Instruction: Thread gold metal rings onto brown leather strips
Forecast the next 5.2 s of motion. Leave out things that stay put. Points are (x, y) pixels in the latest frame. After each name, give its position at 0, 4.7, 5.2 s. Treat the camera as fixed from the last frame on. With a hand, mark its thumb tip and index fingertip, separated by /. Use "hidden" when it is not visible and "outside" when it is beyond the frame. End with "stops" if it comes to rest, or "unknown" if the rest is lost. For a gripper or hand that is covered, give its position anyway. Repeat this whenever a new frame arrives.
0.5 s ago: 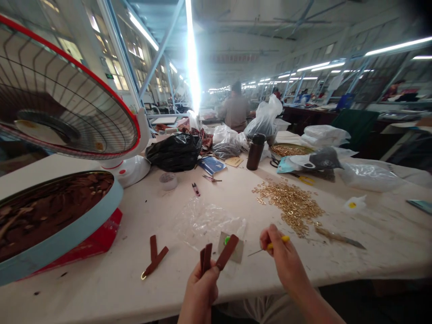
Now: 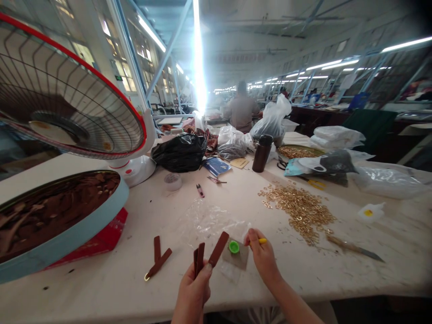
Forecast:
yellow-handled awl: (257, 242) (322, 269) (304, 278)
brown leather strip: (219, 248) (139, 269) (139, 269)
gold metal ring: hidden (283, 258) (266, 262)
right hand: (252, 229)/(250, 243) (284, 250)/(288, 253) (271, 266)/(268, 269)

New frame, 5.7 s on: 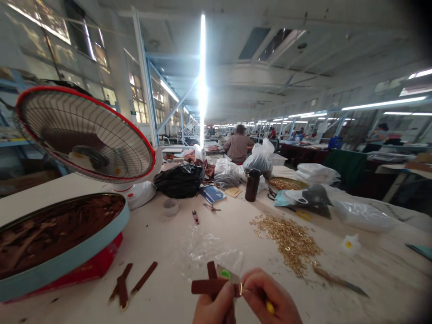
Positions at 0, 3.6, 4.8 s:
yellow-handled awl: hidden outside (258, 271)
brown leather strip: hidden outside (218, 274)

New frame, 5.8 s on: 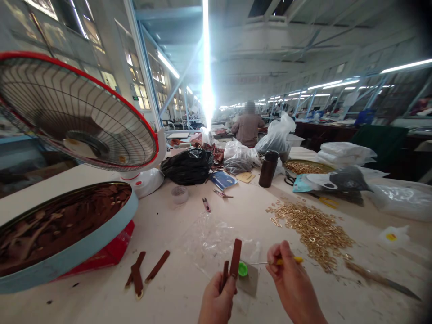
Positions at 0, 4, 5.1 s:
yellow-handled awl: (280, 261) (304, 256) outside
right hand: (282, 241)/(274, 259) (293, 257)/(292, 259) outside

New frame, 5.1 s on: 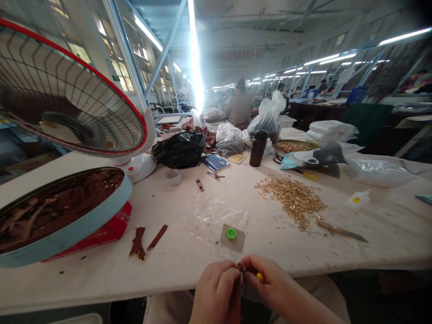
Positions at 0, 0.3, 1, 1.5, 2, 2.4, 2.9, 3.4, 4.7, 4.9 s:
yellow-handled awl: (259, 275) (260, 278) (249, 268) (254, 287) (257, 275) (256, 278) (254, 269) (251, 268) (250, 223) (249, 223)
brown leather strip: (238, 274) (216, 271) (217, 262) (220, 261) (243, 262) (247, 257) (242, 251) (241, 252) (217, 235) (218, 234)
gold metal ring: (242, 268) (240, 270) (232, 257) hidden hidden hidden hidden hidden hidden hidden
left hand: (235, 283)/(243, 279) (232, 265)/(231, 271) (227, 259)/(230, 264) (230, 274)/(237, 278) (237, 281)/(240, 284) (238, 275)/(239, 281) (240, 276)/(236, 283) (236, 278)/(235, 286) (214, 248)/(212, 255) (214, 248)/(212, 255)
right hand: (241, 271)/(241, 279) (243, 268)/(248, 284) (233, 260)/(240, 275) (238, 276)/(237, 287) (237, 271)/(237, 274) (239, 268)/(235, 270) (236, 266)/(232, 267) (233, 265)/(228, 267) (245, 213)/(243, 225) (244, 213)/(242, 225)

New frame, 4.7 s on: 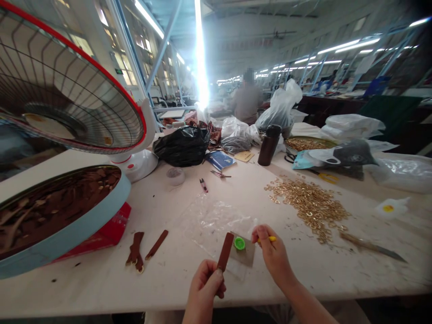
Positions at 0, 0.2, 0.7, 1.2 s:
yellow-handled awl: (265, 239) (264, 239) (291, 262) (305, 295)
brown leather strip: (225, 252) (226, 252) (241, 253) (249, 276)
left hand: (222, 270)/(220, 278) (222, 270)/(220, 278) (239, 275)/(234, 284) (241, 303)/(234, 307)
right hand: (260, 226)/(256, 240) (258, 227)/(255, 240) (307, 237)/(293, 255) (300, 268)/(284, 280)

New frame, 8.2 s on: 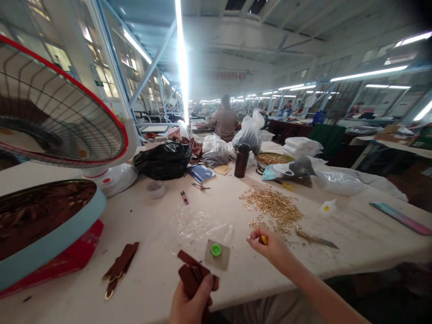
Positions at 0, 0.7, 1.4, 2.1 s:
yellow-handled awl: (263, 239) (251, 285) (239, 307) (237, 306)
bunch of brown leather strips: (193, 274) (205, 271) (200, 281) (204, 288)
gold metal ring: (248, 238) (227, 280) (220, 294) hidden
left hand: (218, 269)/(212, 275) (222, 269)/(216, 275) (217, 289)/(212, 298) (214, 298)/(212, 305)
right hand: (250, 241)/(252, 244) (230, 277)/(232, 285) (220, 297)/(221, 313) (217, 297)/(228, 321)

